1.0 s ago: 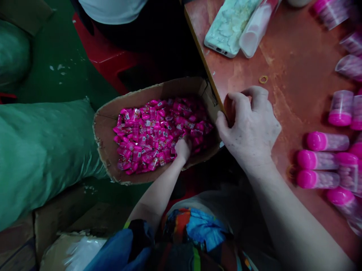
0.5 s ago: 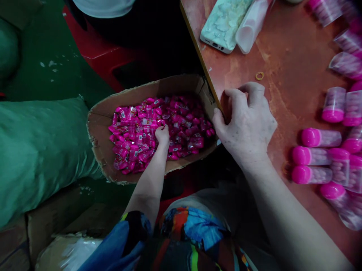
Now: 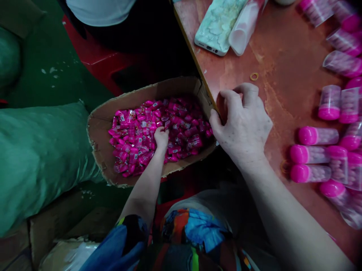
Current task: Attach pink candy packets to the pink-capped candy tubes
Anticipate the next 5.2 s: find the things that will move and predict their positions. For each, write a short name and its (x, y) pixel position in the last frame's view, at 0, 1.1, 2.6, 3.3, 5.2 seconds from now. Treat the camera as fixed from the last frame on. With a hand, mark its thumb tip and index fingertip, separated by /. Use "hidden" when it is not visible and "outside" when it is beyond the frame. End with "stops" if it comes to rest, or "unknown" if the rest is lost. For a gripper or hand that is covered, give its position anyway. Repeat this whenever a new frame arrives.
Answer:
left hand: (168, 130)/(165, 129) (141, 143)/(145, 151) unknown

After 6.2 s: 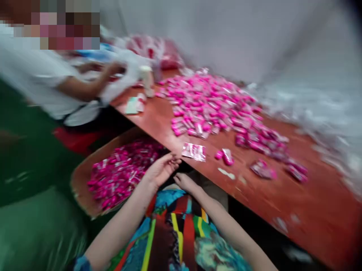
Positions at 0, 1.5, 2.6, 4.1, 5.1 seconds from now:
handful of small pink candies: hidden (234, 154) hidden hidden (208, 134)
left hand: (173, 158)/(175, 154) (220, 158)/(225, 156) (222, 160)/(222, 159) (206, 144)/(206, 143) (204, 140)/(208, 140)
right hand: (171, 179)/(171, 178) (275, 183)/(271, 176) (228, 157)/(233, 151) (217, 131)/(216, 127) (228, 123)/(230, 122)

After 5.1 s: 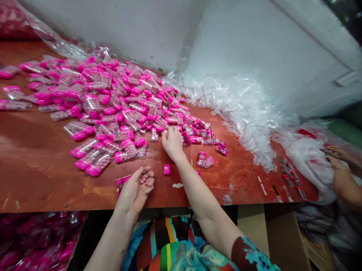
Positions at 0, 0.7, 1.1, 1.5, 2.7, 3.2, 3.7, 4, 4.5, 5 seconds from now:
pink-capped clear candy tube: (165, 133) (168, 143) stops
uncapped clear plastic tube: hidden hidden hidden hidden hidden hidden (261, 158) (264, 174) (257, 175) (251, 176)
handful of small pink candies: (145, 181) (157, 180) (166, 179) (192, 173) (239, 164) (251, 166) (264, 168) (264, 168) hidden hidden
left hand: (145, 168)/(149, 168) (155, 171)/(156, 163) (158, 167)/(160, 164) (180, 173)/(185, 175) unknown
right hand: (165, 131)/(166, 128) (170, 146)/(169, 142) (182, 151)/(179, 146) (179, 166)/(171, 171) (230, 161)/(226, 160) (238, 162)/(233, 159) (258, 155)/(261, 156) (261, 174)/(261, 172) (239, 183)/(239, 177) (248, 178)/(249, 172)

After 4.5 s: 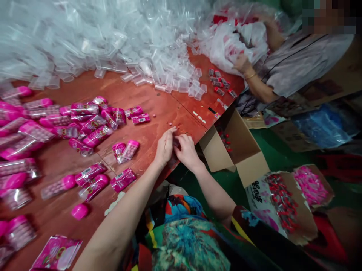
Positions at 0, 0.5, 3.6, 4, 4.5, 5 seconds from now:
uncapped clear plastic tube: (187, 122) (182, 128) (163, 100) (163, 100) (168, 104) (168, 104)
left hand: (168, 131)/(177, 130) (158, 115)/(169, 117) (140, 205)/(144, 196) (140, 204)/(144, 196) (142, 205)/(145, 197) (108, 239)/(119, 232)
right hand: (175, 145)/(173, 138) (181, 132)/(179, 125) (167, 98)/(162, 94) (165, 98)/(159, 96) (160, 102)/(152, 93) (135, 158)/(123, 154)

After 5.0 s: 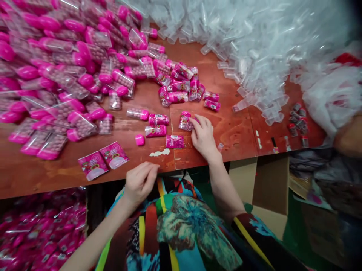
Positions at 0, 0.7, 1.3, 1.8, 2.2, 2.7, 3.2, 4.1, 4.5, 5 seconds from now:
pink-capped clear candy tube: (191, 123) (189, 144) (196, 142) (180, 152) (169, 147) (168, 153) (165, 157) (179, 155) (176, 157) (182, 151)
pink printed candy packet: (175, 142) (175, 142) (172, 145) (159, 153) (151, 152) (139, 156) (139, 155) (143, 155) (143, 156) (147, 158)
left hand: (155, 170)/(160, 171) (149, 151)/(151, 144) (170, 154)/(169, 150) (154, 162)/(157, 159) (148, 159)/(145, 149) (140, 155)/(140, 159) (140, 155)/(140, 159) (145, 153)/(142, 161) (145, 154)/(142, 160) (152, 162)/(151, 164)
right hand: (194, 129)/(187, 119) (186, 140)/(188, 137) (204, 135)/(194, 134) (173, 148)/(179, 143) (159, 150)/(168, 140) (172, 144)/(162, 142) (166, 152)/(159, 151) (178, 147)/(175, 148) (174, 158)/(174, 152) (179, 158)/(180, 147)

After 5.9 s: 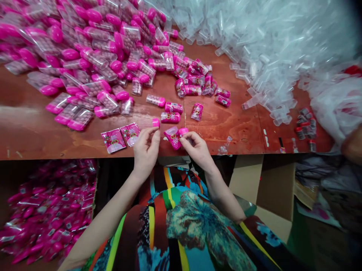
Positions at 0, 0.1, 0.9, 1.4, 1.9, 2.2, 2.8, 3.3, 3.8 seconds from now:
pink-capped clear candy tube: (184, 135) (183, 135) (182, 135) (186, 140) (186, 142) (184, 142) (183, 142) (185, 141) (187, 142)
pink printed candy packet: (173, 138) (173, 144) (175, 139) (166, 131) (168, 133) stops
left hand: (159, 134)/(161, 128) (166, 138)/(169, 129) (172, 135)/(173, 139) (167, 129)/(164, 135) (169, 130)/(167, 135) (169, 129)/(168, 135) (170, 132)/(168, 137) (172, 131)/(171, 139) (171, 134)/(170, 140)
right hand: (180, 140)/(182, 142) (179, 143)/(179, 145) (178, 137)/(180, 138) (188, 142)/(185, 138) (184, 145)/(188, 137) (182, 146)/(186, 138) (183, 145)/(186, 138) (185, 144)/(187, 137) (188, 144)/(190, 137)

